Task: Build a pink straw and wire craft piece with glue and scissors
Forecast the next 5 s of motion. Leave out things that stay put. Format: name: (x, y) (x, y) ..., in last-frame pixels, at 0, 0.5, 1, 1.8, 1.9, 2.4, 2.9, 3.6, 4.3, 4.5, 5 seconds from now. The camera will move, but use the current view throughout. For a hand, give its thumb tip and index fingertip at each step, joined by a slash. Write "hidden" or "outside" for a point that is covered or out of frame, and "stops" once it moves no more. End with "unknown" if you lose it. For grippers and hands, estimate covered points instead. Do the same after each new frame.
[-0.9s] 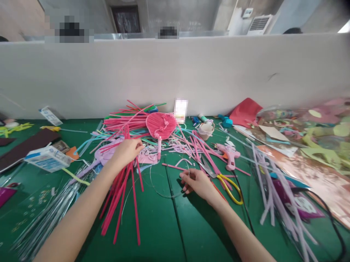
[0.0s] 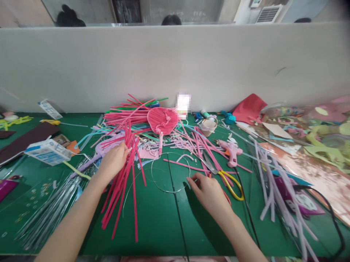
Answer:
wire hoop with green stem: (171, 173) (171, 173) (171, 173) (171, 173) (171, 173) (171, 173) (171, 173) (174, 172) (174, 169) (167, 166) (165, 169)
pink pipe cleaner: (187, 166) (187, 166) (187, 166) (187, 166) (187, 166) (187, 166) (187, 166) (189, 150) (208, 137) (245, 132) (191, 188)
bunch of red pipe cleaners: (121, 180) (123, 180) (126, 164) (126, 164) (126, 164) (122, 180) (120, 184) (120, 167) (122, 174) stops
left hand: (129, 150)/(127, 155) (140, 145)/(135, 154) (158, 153)/(160, 152) (177, 162)/(177, 163) (172, 160)/(172, 162) (132, 150)/(131, 150) (140, 150)/(139, 153) (148, 159)/(146, 157) (185, 184)/(182, 187) (177, 175)/(174, 177) (163, 153)/(163, 159)
right hand: (189, 178)/(191, 185) (191, 179)/(192, 186) (195, 183)/(195, 185) (219, 178)/(216, 176) (210, 174)/(206, 173) (180, 175)/(178, 172) (205, 173)/(203, 170) (203, 156)/(202, 158) (219, 141)/(219, 143) (242, 139)/(241, 142) (197, 193)/(198, 194)

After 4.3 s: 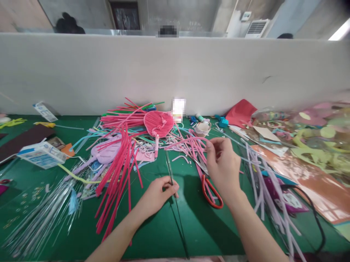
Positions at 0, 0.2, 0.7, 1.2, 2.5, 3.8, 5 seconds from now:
wire hoop with green stem: (170, 171) (163, 168) (161, 171) (164, 173) (170, 175) (176, 154) (183, 148)
pink pipe cleaner: (201, 140) (234, 135) (186, 189) (194, 200) (199, 209) (196, 210) (204, 213)
left hand: (179, 185)/(177, 188) (172, 176)/(170, 178) (159, 155)/(158, 161) (160, 163)/(158, 156) (169, 172)/(168, 165) (167, 170)/(166, 164) (172, 168)/(171, 176)
right hand: (210, 143)/(211, 145) (231, 141)/(231, 144) (191, 194)/(191, 195) (192, 198)/(191, 199) (173, 179)/(174, 183) (176, 172)/(178, 175) (173, 178)/(172, 178)

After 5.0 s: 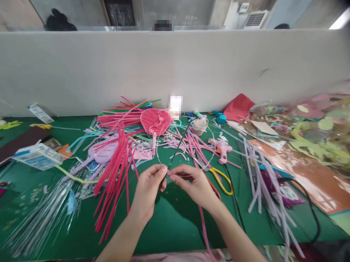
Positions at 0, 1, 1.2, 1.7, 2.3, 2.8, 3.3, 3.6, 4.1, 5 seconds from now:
wire hoop with green stem: (179, 146) (205, 177) (189, 163) (177, 150) (141, 150) (143, 130) (146, 119) (184, 157) (156, 135) (138, 134)
pink pipe cleaner: (200, 209) (179, 173) (181, 148) (177, 144) (195, 178) (185, 192) (173, 171) (177, 160) (189, 162) (188, 164)
left hand: (167, 166)/(167, 174) (173, 189)/(170, 197) (163, 176)/(163, 183) (153, 167)/(156, 169) (141, 155)/(144, 156) (147, 149)/(145, 152) (151, 156)/(150, 158) (161, 166)/(159, 172) (148, 159)/(146, 161) (161, 166)/(158, 170)
right hand: (169, 176)/(168, 176) (172, 180)/(172, 174) (186, 166)/(185, 152) (170, 157)/(161, 153) (162, 172)/(157, 173) (157, 176)/(153, 175) (171, 171)/(165, 170) (182, 158)/(180, 162) (202, 156)/(199, 152) (167, 167)/(165, 170)

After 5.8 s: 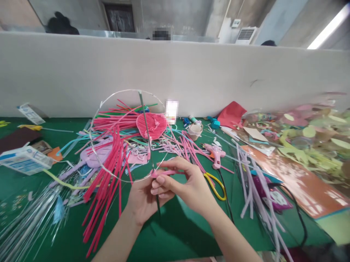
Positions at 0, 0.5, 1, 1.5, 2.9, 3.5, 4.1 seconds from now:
wire hoop with green stem: (132, 135) (166, 122) (169, 120) (183, 135) (179, 155) (172, 150) (150, 150)
pink pipe cleaner: (171, 172) (166, 164) (169, 158) (167, 169) (171, 159) (178, 145) (188, 185)
left hand: (159, 174)/(156, 179) (161, 167)/(161, 163) (164, 161)/(160, 161) (165, 170)/(163, 176) (156, 175)/(154, 178) (152, 171)/(149, 173) (137, 160)/(138, 160)
right hand: (157, 175)/(157, 170) (165, 166)/(166, 167) (165, 164)/(165, 163) (167, 170)/(169, 172) (172, 156)/(166, 155) (205, 133)/(194, 130) (225, 211)/(217, 198)

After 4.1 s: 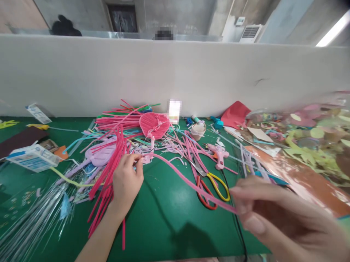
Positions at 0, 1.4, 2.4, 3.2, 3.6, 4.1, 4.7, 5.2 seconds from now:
wire hoop with green stem: (153, 149) (160, 131) (154, 128) (160, 127) (176, 134) (177, 139) (156, 138) (163, 146)
pink pipe cleaner: (191, 185) (170, 178) (160, 162) (161, 168) (165, 163) (164, 162) (179, 156) (178, 171)
left hand: (141, 159)/(142, 160) (152, 160)/(152, 159) (159, 158)/(157, 162) (161, 169)/(155, 171) (163, 165)/(161, 163) (161, 162)/(160, 162) (149, 157)/(146, 159) (153, 161)/(152, 162)
right hand: (230, 211)/(221, 198) (160, 168)/(152, 164) (159, 166)/(163, 169) (160, 170)/(155, 164) (165, 164)/(163, 165) (165, 162)/(161, 164) (193, 159)/(192, 149) (185, 155)/(173, 147)

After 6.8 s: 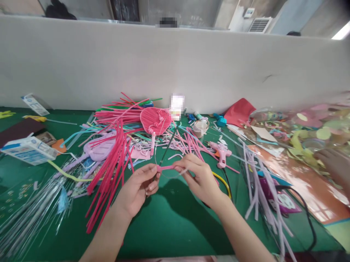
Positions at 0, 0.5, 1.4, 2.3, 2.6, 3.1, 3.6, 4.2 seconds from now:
wire hoop with green stem: (171, 144) (168, 143) (154, 127) (153, 125) (160, 125) (169, 131) (160, 129) (180, 141)
pink pipe cleaner: (172, 167) (168, 167) (165, 163) (160, 164) (161, 163) (164, 162) (163, 160) (176, 172)
left hand: (160, 168)/(156, 174) (162, 175)/(161, 180) (156, 157)/(154, 160) (155, 155)/(154, 162) (159, 156)/(158, 163) (160, 161)/(157, 161) (161, 160)/(160, 163) (168, 171)/(167, 176)
right hand: (177, 167)/(171, 169) (170, 165)/(166, 171) (164, 161)/(164, 165) (162, 167)/(160, 168) (164, 165)/(164, 168) (165, 164)/(167, 168) (165, 162)/(167, 167) (169, 179)/(170, 171)

